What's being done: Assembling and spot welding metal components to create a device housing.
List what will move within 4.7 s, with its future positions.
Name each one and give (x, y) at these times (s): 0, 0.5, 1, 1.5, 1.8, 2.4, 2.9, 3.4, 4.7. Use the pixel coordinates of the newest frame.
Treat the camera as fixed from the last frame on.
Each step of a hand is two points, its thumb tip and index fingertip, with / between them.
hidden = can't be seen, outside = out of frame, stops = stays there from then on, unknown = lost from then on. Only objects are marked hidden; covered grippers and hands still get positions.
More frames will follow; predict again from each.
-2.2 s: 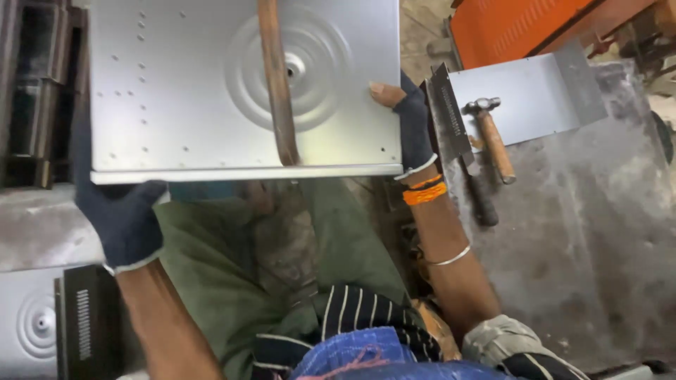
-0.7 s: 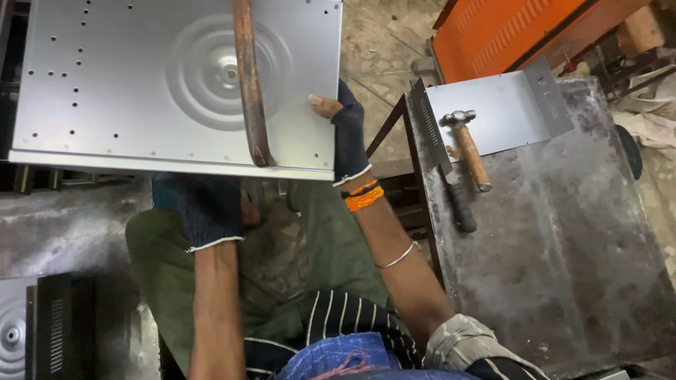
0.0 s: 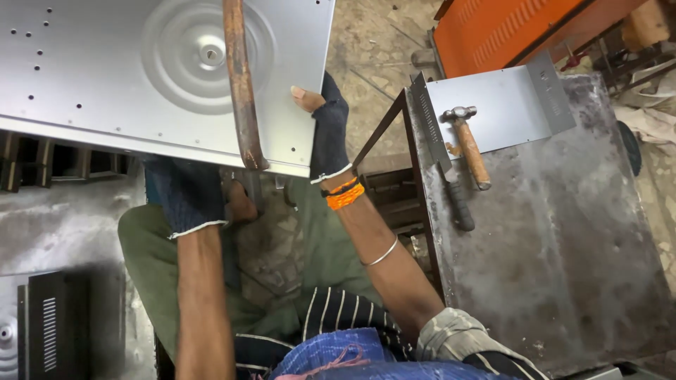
vented sheet metal housing: (158, 69) (152, 73) (188, 75) (312, 104) (301, 125) (327, 120) (328, 126) (331, 122) (319, 116)
left hand: (148, 147)/(164, 122) (142, 161)/(160, 131) (167, 157)/(190, 122) (213, 151)/(220, 133) (202, 115)/(220, 104) (234, 98)/(242, 98) (241, 101)/(250, 100) (243, 101)/(246, 98) (225, 108)/(226, 102)
right hand: (302, 94)/(295, 67) (295, 100)/(293, 67) (333, 89)/(328, 64) (377, 150)/(372, 129) (324, 105)/(329, 71) (293, 85)/(324, 101) (294, 84)/(326, 105) (304, 100)/(322, 110) (273, 86)/(305, 101)

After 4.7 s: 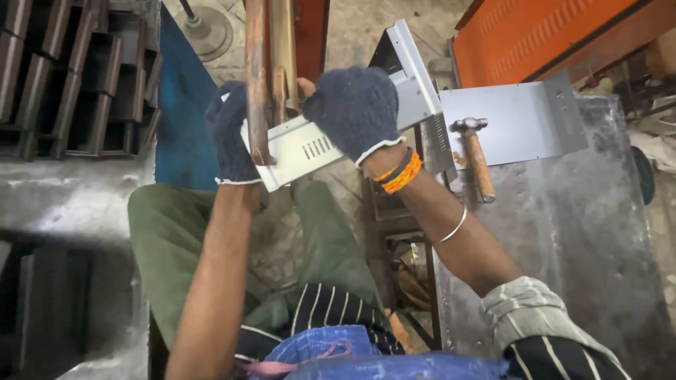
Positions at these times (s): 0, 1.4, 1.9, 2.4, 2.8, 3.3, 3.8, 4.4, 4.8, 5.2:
vented sheet metal housing: (340, 118) (457, 220) (365, 260) (268, 245) (205, 201) (191, 134) (182, 126) (110, 109) (79, 104) (66, 92)
left hand: (249, 101)/(251, 95) (268, 186)/(278, 181) (284, 178)/(289, 212) (280, 183)/(259, 213) (258, 133)/(238, 149) (239, 80)/(219, 89) (241, 74)/(223, 83) (241, 72)/(225, 79) (250, 66)/(229, 75) (255, 55)/(236, 58)
right hand: (299, 85)/(328, 102) (523, 143)/(488, 148) (413, 157)/(409, 137) (334, 165)/(332, 184) (323, 135)/(310, 150) (309, 79)/(304, 104) (319, 82)/(310, 106) (317, 90)/(305, 109) (316, 76)/(308, 102) (325, 66)/(316, 87)

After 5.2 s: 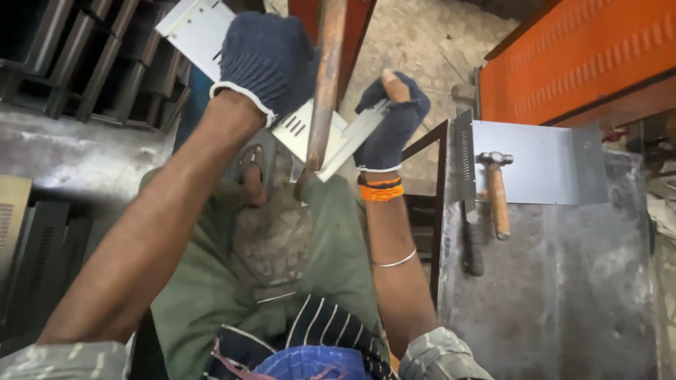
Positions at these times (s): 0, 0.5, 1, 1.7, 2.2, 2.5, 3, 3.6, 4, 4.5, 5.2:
vented sheet metal housing: (272, 90) (259, 68) (269, 76) hidden (483, 281) (548, 223) (612, 279) (565, 262) stops
metal base panel with embossed rings: (11, 222) (11, 222) (11, 222) (11, 222) (11, 222) (11, 222) (11, 222) (11, 222) outside outside (27, 254)
left hand: (316, 54)/(296, 53) (317, 60)/(295, 62) (316, 65)/(293, 76) (303, 147)/(290, 173) (409, 233)/(381, 245) (498, 295)/(501, 278) (479, 272)/(473, 260) (335, 188)/(331, 180) (43, 219)/outside outside (78, 254)/(45, 241)
right hand: (391, 76)/(377, 95) (380, 85)/(368, 106) (386, 95)/(373, 115) (402, 121)/(361, 154) (487, 155)/(475, 195) (670, 234)/(617, 249) (541, 213)/(552, 228) (305, 207)/(302, 191) (218, 252)/(221, 238) (186, 237)/(190, 227) (215, 180)/(187, 180)

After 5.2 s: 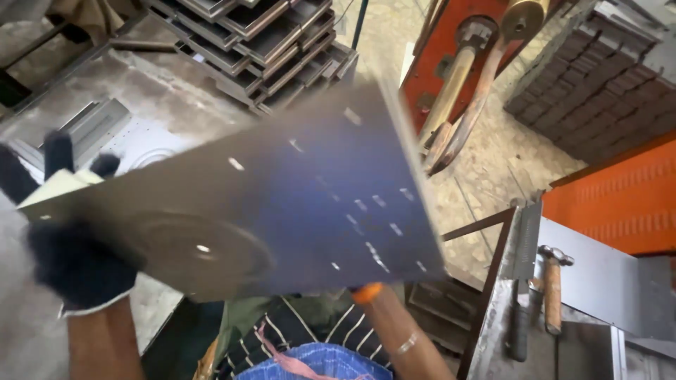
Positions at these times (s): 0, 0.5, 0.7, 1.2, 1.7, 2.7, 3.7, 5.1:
metal base panel with embossed rings: (254, 206) (508, 256) (497, 198) (488, 143) (484, 137) (486, 145) (480, 142) (479, 148)
narrow flanged metal side panel: hidden hidden hidden hidden hidden (290, 74) (266, 145) (351, 174)
left hand: (226, 219)/(209, 201) (428, 255)/(420, 230) (412, 206)/(404, 207) (408, 226)/(412, 224) (407, 220)/(412, 220) (303, 97)/(304, 100) (242, 117)/(271, 125) (340, 156)/(355, 174)
right hand: (321, 200)/(300, 193) (471, 213)/(451, 198) (508, 229)/(489, 211) (454, 242)/(433, 218) (420, 222)/(412, 210) (416, 215)/(421, 204) (422, 216)/(420, 205) (422, 217)/(422, 204)

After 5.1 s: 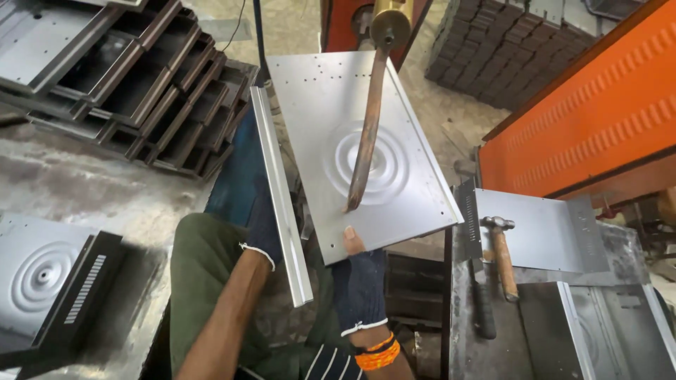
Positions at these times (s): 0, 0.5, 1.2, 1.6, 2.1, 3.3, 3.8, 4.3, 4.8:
metal base panel with embossed rings: (359, 153) (359, 152) (360, 146) (359, 146) (386, 124) (378, 181) (431, 177) (439, 177) (457, 171)
narrow flanged metal side panel: (280, 195) (280, 168) (287, 153) (287, 157) (311, 137) (336, 242) (401, 253) (414, 250) (437, 242)
left hand: (262, 180)/(284, 194) (267, 158)/(289, 153) (315, 186)/(296, 151) (312, 185)/(305, 144) (329, 151)/(308, 105) (245, 181)/(232, 153) (326, 169)/(324, 149) (330, 179)/(327, 159) (378, 238)/(341, 162)
right hand: (348, 230)/(349, 213) (348, 234)/(352, 216) (344, 229)/(349, 213) (373, 226)/(381, 200) (390, 200)/(397, 187) (453, 247)/(455, 217) (512, 238)/(500, 217) (524, 228)/(509, 209) (539, 209)/(519, 184)

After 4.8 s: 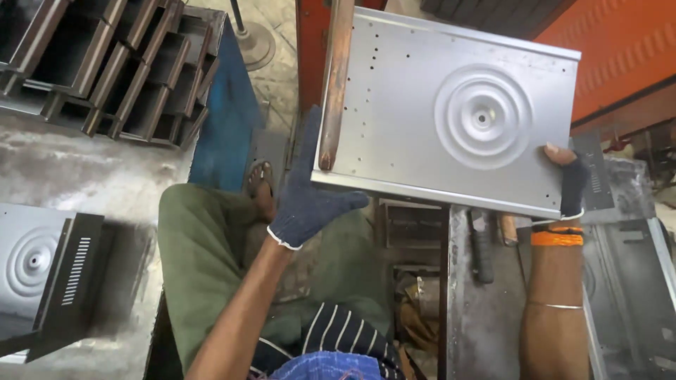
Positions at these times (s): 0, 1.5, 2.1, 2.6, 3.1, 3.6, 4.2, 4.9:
metal base panel with embossed rings: (452, 114) (370, 95) (328, 99) (270, 96) (267, 95) (287, 94) (395, 129) (420, 158)
narrow flanged metal side panel: (433, 197) (364, 185) (321, 186) (262, 183) (258, 178) (274, 181) (314, 166) (343, 170)
left hand: (366, 200)/(316, 117) (282, 174)/(230, 114) (240, 184)/(184, 116) (197, 179)/(149, 114) (186, 177)/(133, 112) (217, 161)/(190, 122) (320, 134)/(312, 132) (347, 102)/(346, 121)
right hand: (548, 148)/(525, 121) (482, 116)/(459, 97) (442, 120)/(420, 99) (384, 119)/(378, 94) (382, 116)/(373, 91) (404, 123)/(397, 95) (453, 186)/(437, 174) (403, 125)/(422, 146)

